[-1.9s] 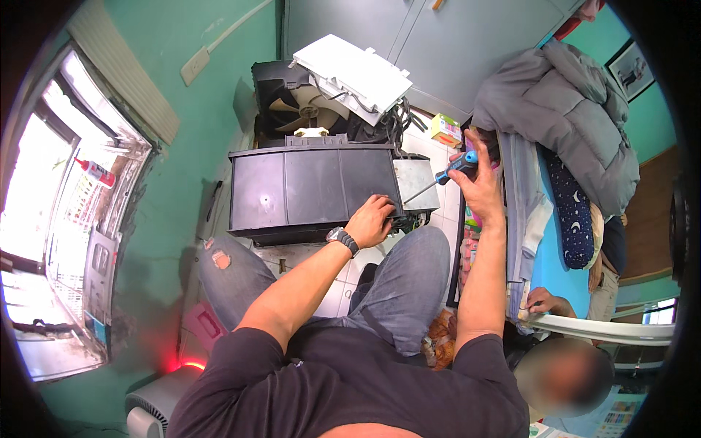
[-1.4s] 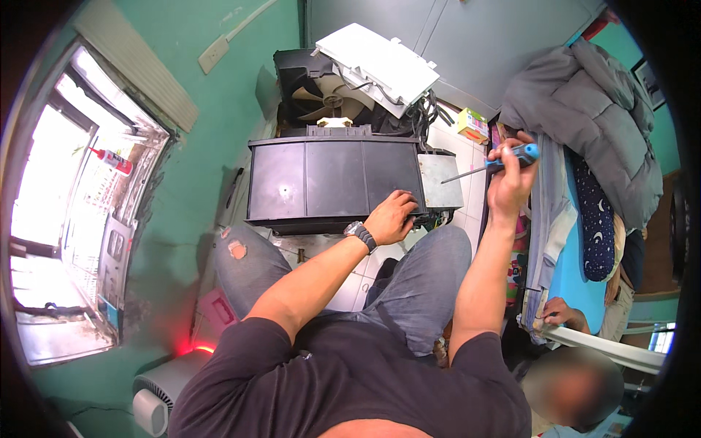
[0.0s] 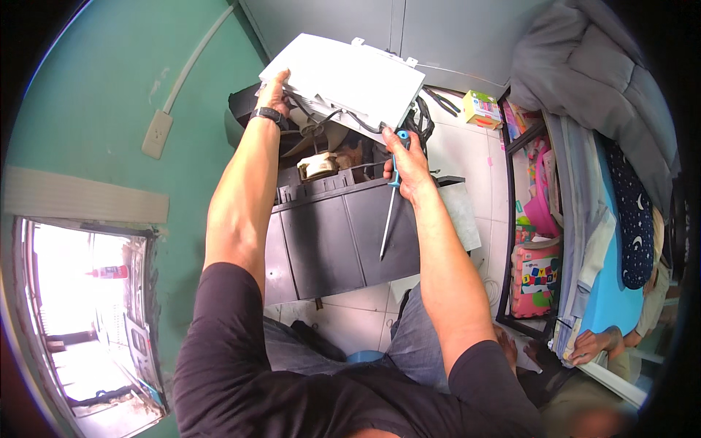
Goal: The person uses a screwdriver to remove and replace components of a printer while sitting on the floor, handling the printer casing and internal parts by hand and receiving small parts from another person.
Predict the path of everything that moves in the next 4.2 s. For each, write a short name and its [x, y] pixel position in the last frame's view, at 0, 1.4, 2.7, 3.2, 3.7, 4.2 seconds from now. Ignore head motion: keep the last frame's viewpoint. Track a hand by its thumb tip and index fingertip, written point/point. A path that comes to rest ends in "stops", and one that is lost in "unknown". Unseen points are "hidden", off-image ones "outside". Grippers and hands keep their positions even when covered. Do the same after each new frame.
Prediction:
blue and black screwdriver: [394, 182] [382, 191] [366, 149] [365, 143] [361, 148] [345, 163]
white metal box with mounting tabs: [344, 81] [291, 146] [278, 150] stops
left hand: [273, 68]/[272, 75] [251, 172]/[248, 167] [266, 177]/[243, 169] [287, 189]/[221, 167] [279, 180]/[231, 161] [282, 179]/[233, 161]
right hand: [375, 127]/[386, 131] [355, 159]/[364, 155] [349, 173]/[372, 154] [350, 161]/[374, 144] [340, 172]/[369, 143] [340, 180]/[354, 160]

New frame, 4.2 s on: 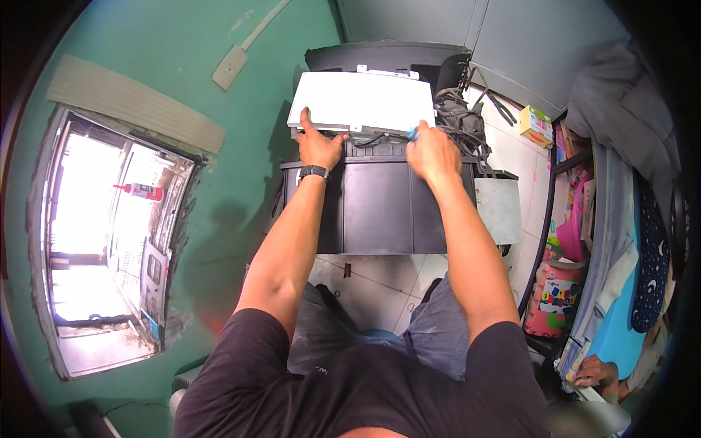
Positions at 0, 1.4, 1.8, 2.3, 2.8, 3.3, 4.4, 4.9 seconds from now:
blue and black screwdriver: [414, 134] [420, 156] [434, 133] [434, 126] [431, 129] [420, 124] [435, 129] [434, 123]
left hand: [347, 137]/[302, 109] [351, 137]/[302, 107] [327, 119]/[306, 129] [305, 118]/[308, 127] [307, 126]/[304, 137] [306, 130]/[296, 138] [320, 128]/[297, 125] [331, 137]/[289, 118]
right hand: [406, 148]/[423, 133] [383, 167]/[372, 140] [426, 152]/[427, 130] [421, 136]/[435, 133] [417, 139]/[430, 130] [409, 138]/[426, 131] [422, 143]/[428, 132] [426, 141]/[437, 115]

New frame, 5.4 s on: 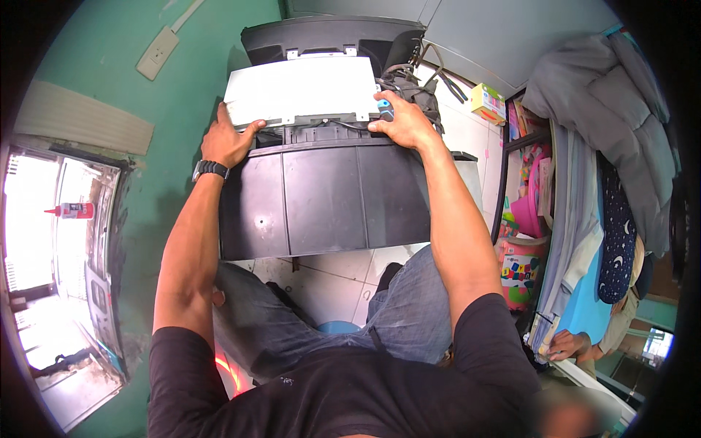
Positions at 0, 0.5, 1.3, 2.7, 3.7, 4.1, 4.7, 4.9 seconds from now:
blue and black screwdriver: [386, 109] [372, 111] [375, 108] [385, 113] [383, 114] [384, 110] [443, 130] [439, 144]
left hand: [264, 122]/[220, 105] [262, 122]/[220, 105] [267, 129]/[223, 108] [266, 125]/[232, 122] [270, 125]/[229, 127] [259, 122]/[227, 117] [107, 336]/[101, 331] [105, 318]/[105, 320]
right hand: [368, 128]/[379, 99] [373, 122]/[378, 103] [381, 124]/[380, 103] [369, 128]/[380, 105] [370, 127]/[380, 102] [376, 123]/[379, 103] [416, 135]/[421, 108] [415, 148]/[422, 116]

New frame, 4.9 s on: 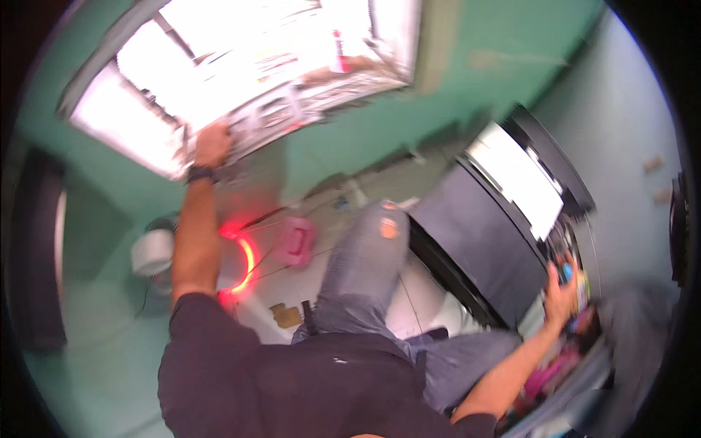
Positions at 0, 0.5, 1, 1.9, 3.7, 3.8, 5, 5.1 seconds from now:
blue and black screwdriver: [564, 273] [589, 266] [566, 200] [531, 155] [531, 172] [528, 170] [499, 144] [498, 144]
left hand: [232, 138]/[227, 138] [441, 175]/[440, 170] [508, 207]/[511, 204] [495, 187]/[496, 186] [515, 186]/[515, 185] [514, 186]/[514, 186] [502, 173]/[498, 176] [501, 173]/[498, 176]
right hand: [554, 264]/[567, 252] [620, 259]/[624, 237] [590, 180]/[589, 172] [537, 135]/[548, 126] [420, 301]/[434, 286] [419, 297]/[435, 281] [467, 255]/[473, 247] [464, 257]/[471, 249]

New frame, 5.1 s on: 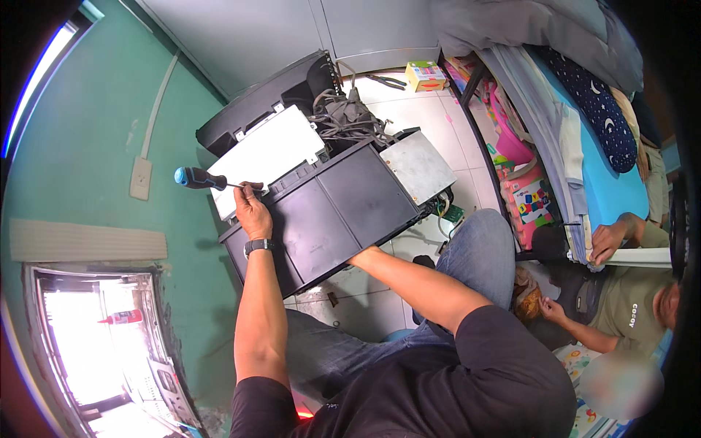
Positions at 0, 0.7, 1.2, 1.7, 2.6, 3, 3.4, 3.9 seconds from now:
blue and black screwdriver: [217, 182] [243, 159] [218, 175] [200, 148] [226, 129] [215, 142] [235, 144] [227, 153]
left hand: [246, 185]/[251, 186] [260, 181]/[262, 180] [260, 182]/[256, 179] [258, 190]/[253, 180] [178, 401]/[175, 399] [172, 409]/[167, 404] [182, 404]/[177, 400] [161, 353]/[158, 344]
right hand: [330, 239]/[327, 228] [226, 165]/[186, 135] [186, 180]/[182, 151] [204, 159]/[185, 141] [216, 139]/[201, 119] [215, 147]/[189, 131] [217, 131]/[209, 110] [209, 149]/[201, 121]

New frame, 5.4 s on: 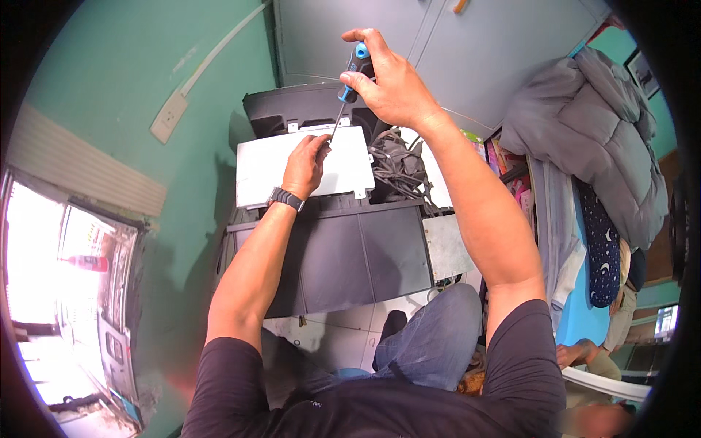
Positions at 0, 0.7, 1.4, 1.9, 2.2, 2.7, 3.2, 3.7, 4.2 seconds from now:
blue and black screwdriver: [348, 93] [385, 87] [363, 75] [357, 80] [362, 83] [351, 79] [354, 75] [359, 73] [347, 75]
left hand: [328, 148]/[328, 137] [344, 132]/[345, 126] [338, 118]/[339, 113] [338, 118]/[340, 115] [338, 117]/[341, 113] [341, 125]/[338, 110] [344, 125]/[341, 115] [345, 127]/[343, 118] [339, 127]/[338, 117]
right hand: [344, 72]/[350, 36] [389, 73]/[399, 49] [356, 60]/[372, 35] [355, 72]/[349, 46] [362, 72]/[360, 49] [345, 67]/[349, 45] [338, 62]/[341, 41] [350, 58]/[364, 38] [340, 59]/[352, 41]

